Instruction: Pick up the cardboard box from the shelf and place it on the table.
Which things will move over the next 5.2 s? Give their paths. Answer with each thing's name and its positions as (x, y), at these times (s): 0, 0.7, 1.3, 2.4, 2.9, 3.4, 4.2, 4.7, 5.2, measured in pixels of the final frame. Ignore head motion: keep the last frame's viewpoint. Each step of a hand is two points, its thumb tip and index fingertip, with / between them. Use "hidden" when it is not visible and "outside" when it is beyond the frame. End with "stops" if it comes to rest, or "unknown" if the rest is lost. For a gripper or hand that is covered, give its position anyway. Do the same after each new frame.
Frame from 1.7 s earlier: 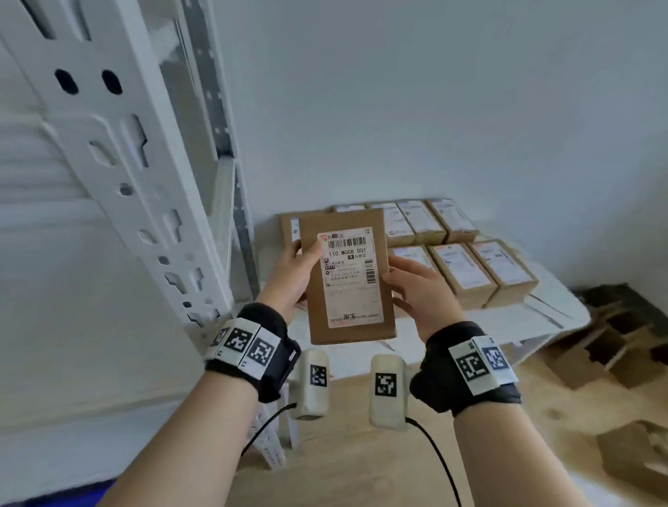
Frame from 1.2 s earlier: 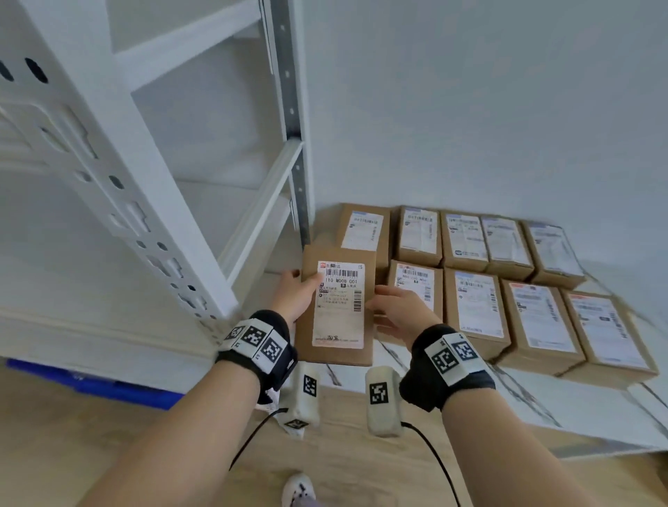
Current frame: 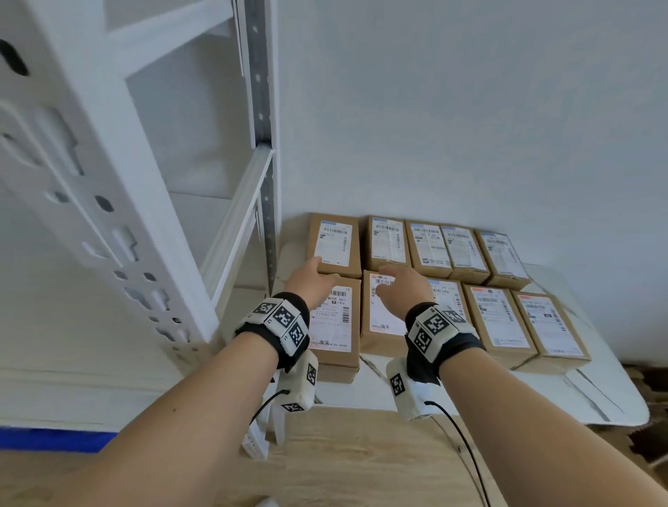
left hand: (339, 274)/(324, 255) (325, 432)/(310, 366) outside outside outside outside outside outside outside
right hand: (382, 283)/(379, 266) (349, 428)/(334, 395) outside outside outside outside outside outside outside

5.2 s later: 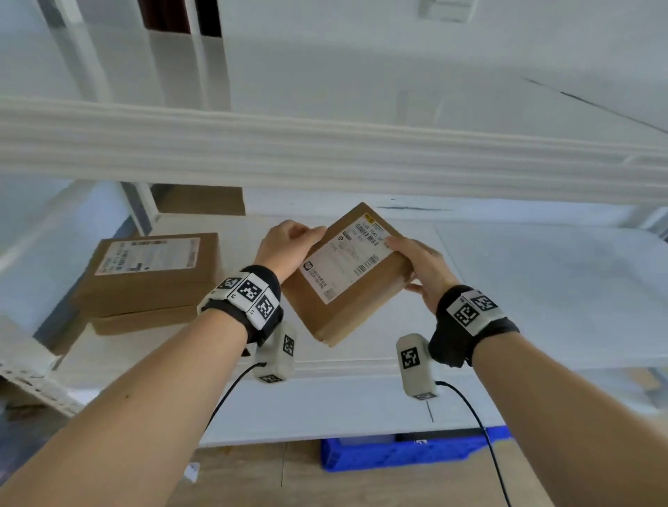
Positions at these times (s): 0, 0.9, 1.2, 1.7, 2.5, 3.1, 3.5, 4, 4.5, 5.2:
cardboard box with yellow-logo shipping label: (347, 272) outside outside outside outside outside outside outside outside outside
left hand: (327, 224)/(316, 234) outside outside outside outside outside outside outside outside outside
right hand: (386, 241)/(384, 242) outside outside outside outside outside outside outside outside outside

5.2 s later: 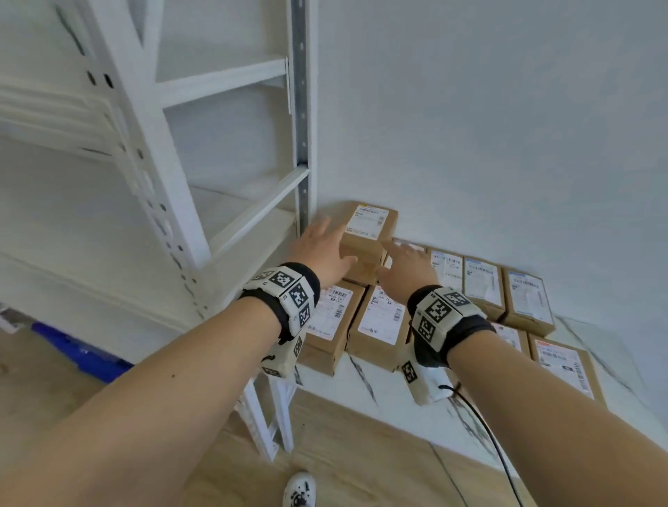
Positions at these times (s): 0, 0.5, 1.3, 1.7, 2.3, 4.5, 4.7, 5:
left hand: (355, 257)/(343, 221) (182, 358)/(174, 313) outside outside outside unknown
right hand: (380, 267)/(382, 245) (221, 348)/(206, 334) outside outside outside unknown

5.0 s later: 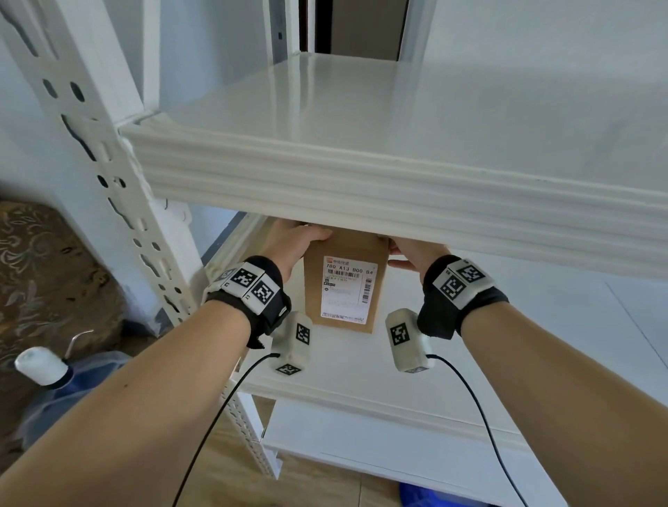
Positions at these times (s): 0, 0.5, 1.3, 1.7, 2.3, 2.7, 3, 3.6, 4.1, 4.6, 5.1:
cardboard box with white shipping label: (344, 279) (331, 276) (321, 277) stops
left hand: (329, 235)/(330, 225) (327, 230)/(316, 223) (312, 214)/(292, 210) (413, 279)/(415, 243) (654, 468)/(641, 403) outside outside outside outside outside outside
right hand: (386, 248)/(380, 244) (364, 244)/(363, 245) (374, 236)/(380, 252) (435, 304)/(447, 285) outside outside unknown

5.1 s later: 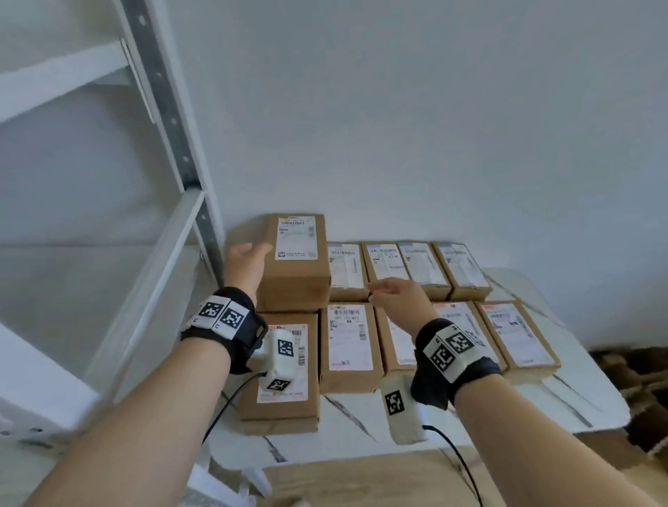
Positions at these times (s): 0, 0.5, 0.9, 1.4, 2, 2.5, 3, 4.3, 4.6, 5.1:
cardboard box with yellow-logo shipping label: (295, 256) (296, 255) (306, 242) (347, 301) (210, 496) outside outside outside outside outside
left hand: (270, 243)/(258, 242) (279, 234)/(285, 238) (282, 239)/(287, 236) (345, 295)/(327, 287) outside unknown
right hand: (372, 294)/(364, 284) (315, 247)/(317, 251) (334, 243)/(334, 228) (391, 320)/(383, 276) outside/(265, 474) outside unknown

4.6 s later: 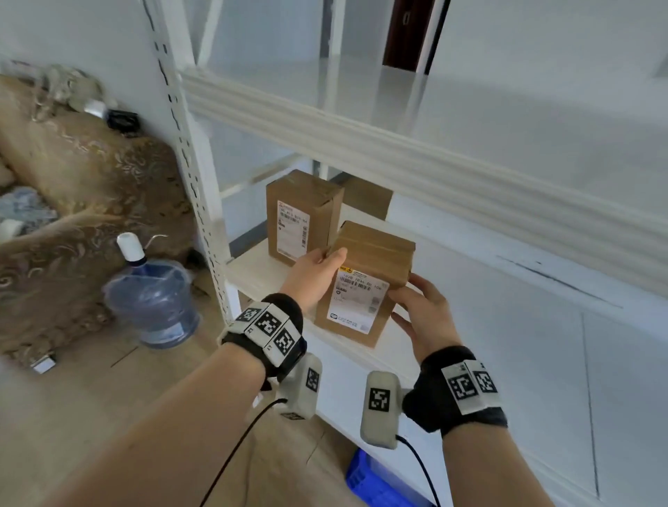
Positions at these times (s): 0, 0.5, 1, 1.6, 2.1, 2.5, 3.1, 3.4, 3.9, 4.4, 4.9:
cardboard box with yellow-logo shipping label: (363, 284) (361, 269) (355, 259) (356, 258) (356, 263) (356, 263) (356, 263) hidden hidden hidden hidden
left hand: (345, 246)/(344, 257) (328, 202)/(319, 178) (319, 199)/(315, 187) (314, 200)/(311, 190) (360, 189)/(353, 191) (459, 312)/(474, 278) outside outside unknown
right hand: (392, 293)/(399, 273) (392, 243)/(407, 235) (380, 231)/(385, 225) (374, 228)/(372, 229) (421, 254)/(445, 251) (501, 331)/(531, 321) outside outside unknown

